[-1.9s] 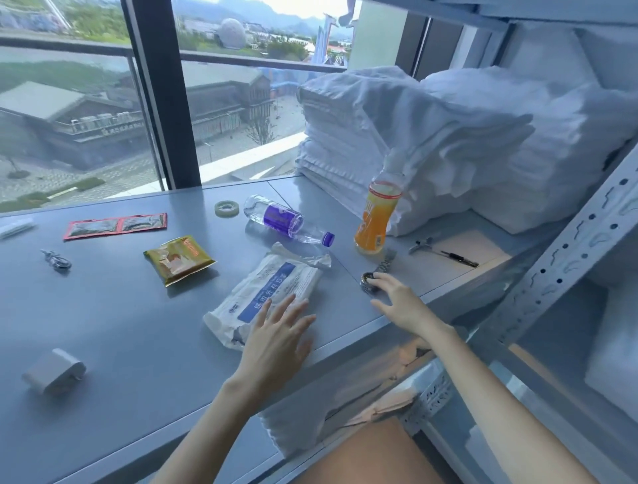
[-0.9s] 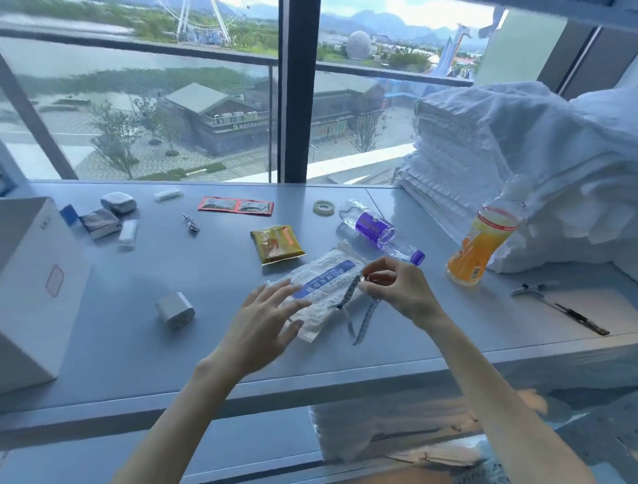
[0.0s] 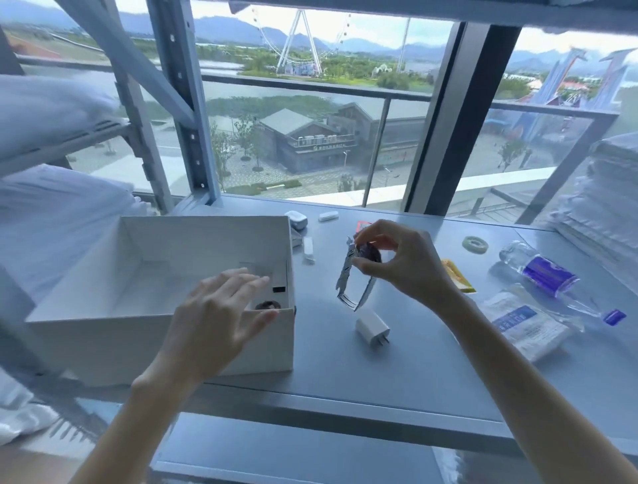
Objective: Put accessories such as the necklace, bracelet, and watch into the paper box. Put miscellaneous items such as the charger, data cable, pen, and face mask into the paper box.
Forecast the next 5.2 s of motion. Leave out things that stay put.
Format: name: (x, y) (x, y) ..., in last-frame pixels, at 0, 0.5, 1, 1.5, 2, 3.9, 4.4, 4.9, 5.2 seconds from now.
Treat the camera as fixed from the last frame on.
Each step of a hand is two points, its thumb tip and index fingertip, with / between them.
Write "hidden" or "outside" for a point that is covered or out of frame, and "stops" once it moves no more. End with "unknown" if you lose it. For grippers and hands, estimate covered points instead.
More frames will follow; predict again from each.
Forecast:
metal wristwatch: (359, 269) (257, 236) (252, 297) (237, 300) (195, 252) stops
open white cardboard box: (179, 294) (179, 294) (179, 294) (179, 294) (209, 300) (252, 351) (267, 344) (264, 337) (219, 333)
left hand: (276, 309)/(265, 286) (218, 314)/(202, 285) (216, 312)/(196, 294) (212, 316)/(198, 297) (214, 316)/(186, 325) (143, 312)/(148, 287) (226, 267)/(218, 220) (186, 266)/(214, 225) (142, 274)/(169, 228)
right hand: (354, 263)/(357, 246) (253, 218)/(261, 200) (249, 303)/(248, 287) (245, 291)/(257, 295) (238, 327)/(268, 324) (332, 258)/(310, 241) (327, 233)/(299, 231) (332, 234)/(314, 229) (323, 240)/(306, 241)

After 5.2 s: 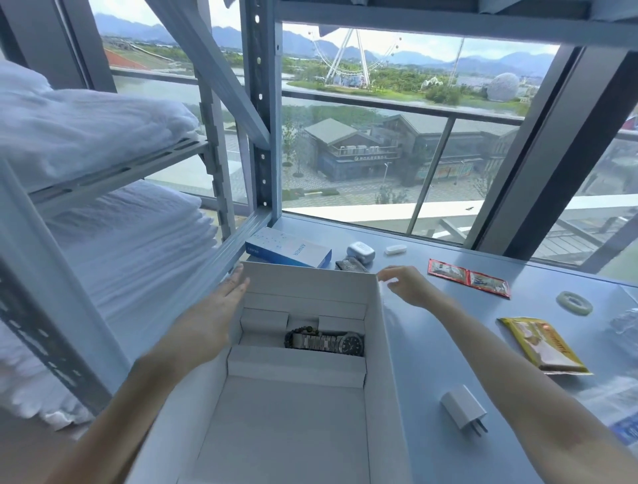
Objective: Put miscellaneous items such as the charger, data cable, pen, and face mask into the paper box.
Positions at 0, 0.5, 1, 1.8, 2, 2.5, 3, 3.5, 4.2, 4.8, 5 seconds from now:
open white cardboard box: (284, 384) (249, 378) (246, 357) (292, 354) stops
flat blue and white carton: (289, 250) (289, 250) (267, 242) (367, 270) (402, 286) (441, 320) (439, 318) (439, 318) (420, 294) (413, 304) (413, 304)
small blue bottle with white cap: hidden hidden hidden (358, 293) (388, 314) (436, 340) (411, 319) (420, 344) stops
small white plastic packet: hidden (389, 302) hidden hidden hidden hidden hidden (537, 403) stops
small dark patterned box: (351, 265) (351, 265) (381, 276) (428, 293) (447, 316) (504, 385) stops
left hand: (216, 314)/(247, 266) (163, 310)/(189, 265) (159, 312)/(187, 265) (179, 299)/(207, 260) (201, 285)/(227, 251) (234, 282)/(253, 251) (249, 279)/(263, 254) (261, 285)/(269, 264) (273, 298)/(291, 289) (269, 298)/(288, 291) (268, 297)/(287, 291)
right hand: (397, 284)/(377, 283) (396, 297)/(377, 298) (289, 263)/(270, 247) (351, 302)/(356, 302) (380, 322)/(378, 316) (429, 347)/(427, 335) (410, 329)/(415, 313) (451, 332)/(455, 324) (440, 314)/(457, 296) (503, 330)/(486, 330) (485, 324)/(472, 324)

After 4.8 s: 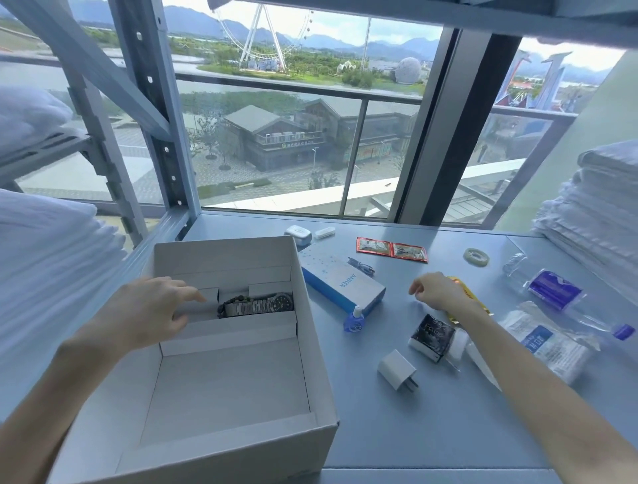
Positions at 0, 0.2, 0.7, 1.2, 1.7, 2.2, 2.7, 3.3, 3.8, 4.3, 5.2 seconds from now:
small bundled data cable: (361, 266) (361, 266) (356, 263) (293, 213) (195, 306) hidden hidden hidden hidden hidden hidden
small white wrapped roll: (324, 233) (324, 233) (324, 233) (324, 233) (324, 233) (322, 234) (321, 235) (322, 236) (266, 265) (174, 312) hidden
left hand: (189, 307)/(211, 296) (188, 306)/(210, 296) (184, 300)/(201, 293) (154, 316)/(169, 297) (139, 338)/(160, 316) (146, 332)/(173, 301) (151, 348)/(183, 331) (154, 356)/(175, 347) (176, 421)/(179, 434) (187, 438)/(178, 435) (310, 450)/(292, 425)
right hand: (423, 292)/(410, 294) (408, 289)/(398, 292) (365, 268)/(360, 271) (299, 234)/(302, 216) (208, 304)/(202, 304) (280, 225)/(271, 225) (327, 235)/(319, 231) (321, 234)/(322, 235) unknown

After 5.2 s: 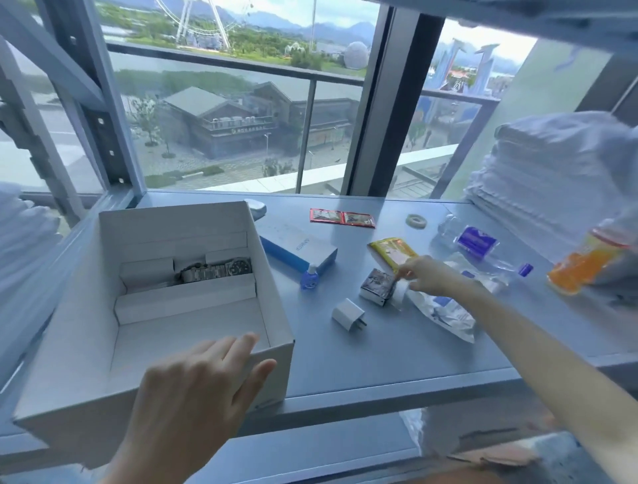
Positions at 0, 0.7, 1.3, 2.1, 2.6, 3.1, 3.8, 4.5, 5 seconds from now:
small white plastic packet: (400, 290) (353, 253) (136, 261) (139, 282) (149, 282) stops
white plug charger: (349, 314) (349, 314) (349, 314) (349, 314) (349, 314) (349, 314) (335, 275) (227, 293) (231, 297)
left hand: (269, 360)/(254, 352) (268, 350)/(253, 353) (138, 347)/(133, 373) (142, 345)/(138, 372) (192, 335)/(189, 342) (333, 313)/(316, 291) (302, 325)/(302, 288) (158, 352)/(189, 307) (167, 335)/(190, 318)
right hand: (415, 283)/(396, 281) (358, 262)/(362, 254) (158, 262)/(164, 259) (151, 290)/(154, 269) (231, 238)/(222, 241) (366, 294)/(363, 289) (336, 288)/(324, 261) (247, 290)/(216, 294) unknown

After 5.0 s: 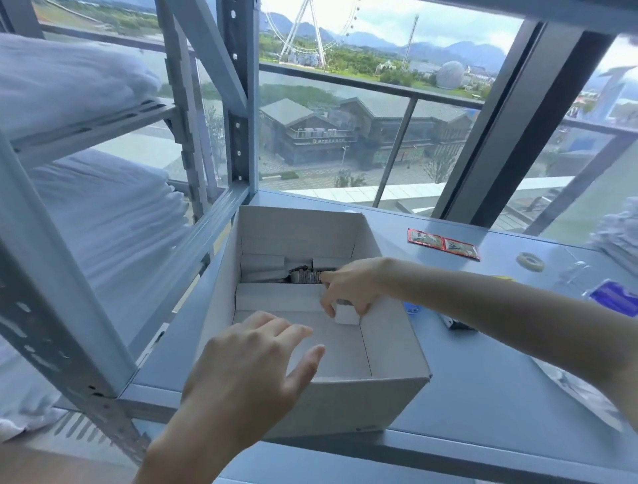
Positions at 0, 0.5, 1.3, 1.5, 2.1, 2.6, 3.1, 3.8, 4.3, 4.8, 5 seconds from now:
small blue bottle with white cap: (411, 308) (411, 308) (412, 302) (411, 294) (319, 291) (324, 305) stops
left hand: (324, 342)/(322, 325) (323, 340)/(320, 329) (338, 333)/(327, 354) (337, 345)/(324, 355) (327, 376)/(333, 323) (335, 351)/(328, 333) (331, 351)/(318, 355) (336, 347)/(314, 350) (463, 327)/(416, 283) (437, 320)/(408, 281) (443, 321)/(412, 282)

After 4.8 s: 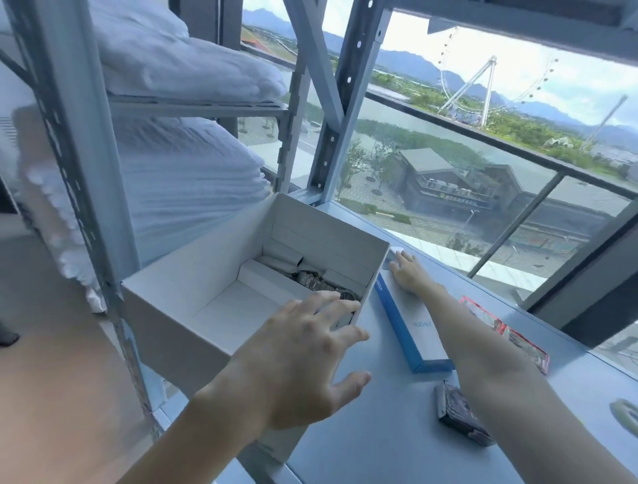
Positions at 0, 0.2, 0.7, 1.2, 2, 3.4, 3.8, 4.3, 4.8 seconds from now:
rounded white earphone case: (395, 256) (394, 268) (397, 303) (369, 223) (257, 288) (250, 277) (253, 282) (248, 279) (240, 278)
left hand: (372, 366)/(373, 315) (372, 368)/(377, 318) (369, 365)/(378, 330) (231, 278)/(249, 271) (231, 282)/(240, 287) (231, 280)/(241, 283) (232, 279)/(244, 282) (232, 280)/(244, 281) (229, 281)/(242, 287)
right hand: (393, 261)/(396, 251) (397, 276)/(397, 262) (393, 306)/(408, 306) (371, 256)/(392, 198) (275, 320)/(275, 278) (285, 299)/(292, 278) (284, 310)/(296, 284) (278, 307)/(287, 284) (268, 307)/(281, 266)

